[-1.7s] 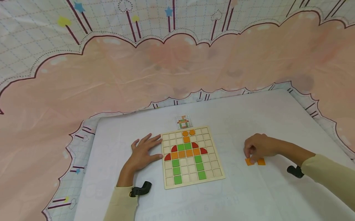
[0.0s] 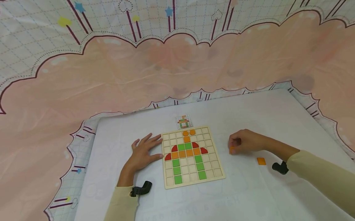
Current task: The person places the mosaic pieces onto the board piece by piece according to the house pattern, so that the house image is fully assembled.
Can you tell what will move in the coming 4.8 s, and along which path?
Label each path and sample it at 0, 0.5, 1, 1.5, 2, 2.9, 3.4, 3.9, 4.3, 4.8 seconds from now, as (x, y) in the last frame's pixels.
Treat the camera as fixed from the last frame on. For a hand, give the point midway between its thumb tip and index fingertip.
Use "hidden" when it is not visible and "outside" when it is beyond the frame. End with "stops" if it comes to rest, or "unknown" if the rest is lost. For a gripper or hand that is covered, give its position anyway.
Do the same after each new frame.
orange square mosaic tile: (232, 150) (217, 150) (201, 154) (189, 163) (186, 174) (186, 179) stops
right hand: (227, 151) (213, 152) (196, 155) (185, 163) (182, 172) (182, 177) (182, 177) (190, 169) (214, 159) (245, 158)

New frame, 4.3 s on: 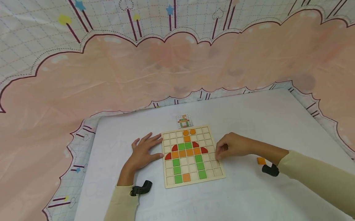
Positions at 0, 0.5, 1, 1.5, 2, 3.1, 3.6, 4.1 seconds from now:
orange square mosaic tile: (261, 161) (261, 161) (260, 160) (258, 156) hidden (198, 171) (197, 177) (196, 177)
right hand: (214, 159) (245, 158) (256, 161) (254, 158) (233, 156) (192, 169) (191, 175) (191, 175)

